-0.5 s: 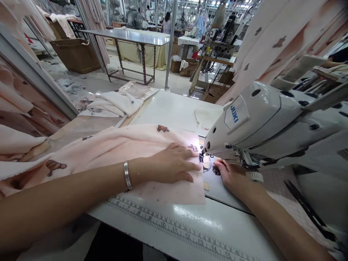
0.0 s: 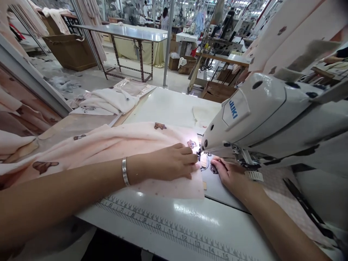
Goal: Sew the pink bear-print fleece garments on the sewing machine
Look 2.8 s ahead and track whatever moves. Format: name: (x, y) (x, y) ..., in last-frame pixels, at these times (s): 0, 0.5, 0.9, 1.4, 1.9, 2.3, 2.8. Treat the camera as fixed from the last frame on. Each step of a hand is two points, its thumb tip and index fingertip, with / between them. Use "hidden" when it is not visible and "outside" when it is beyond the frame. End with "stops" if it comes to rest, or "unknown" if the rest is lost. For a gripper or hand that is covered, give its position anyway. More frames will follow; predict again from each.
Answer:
pink bear-print fleece garment: (129, 146) (129, 142) (133, 210) (161, 221) (163, 216) (163, 209) (166, 197)
left hand: (193, 177)/(198, 169) (190, 160)/(191, 161) (180, 236)/(193, 210) (199, 193)/(198, 175) (197, 192)/(197, 173) (199, 184)/(195, 162) (200, 174)/(197, 146)

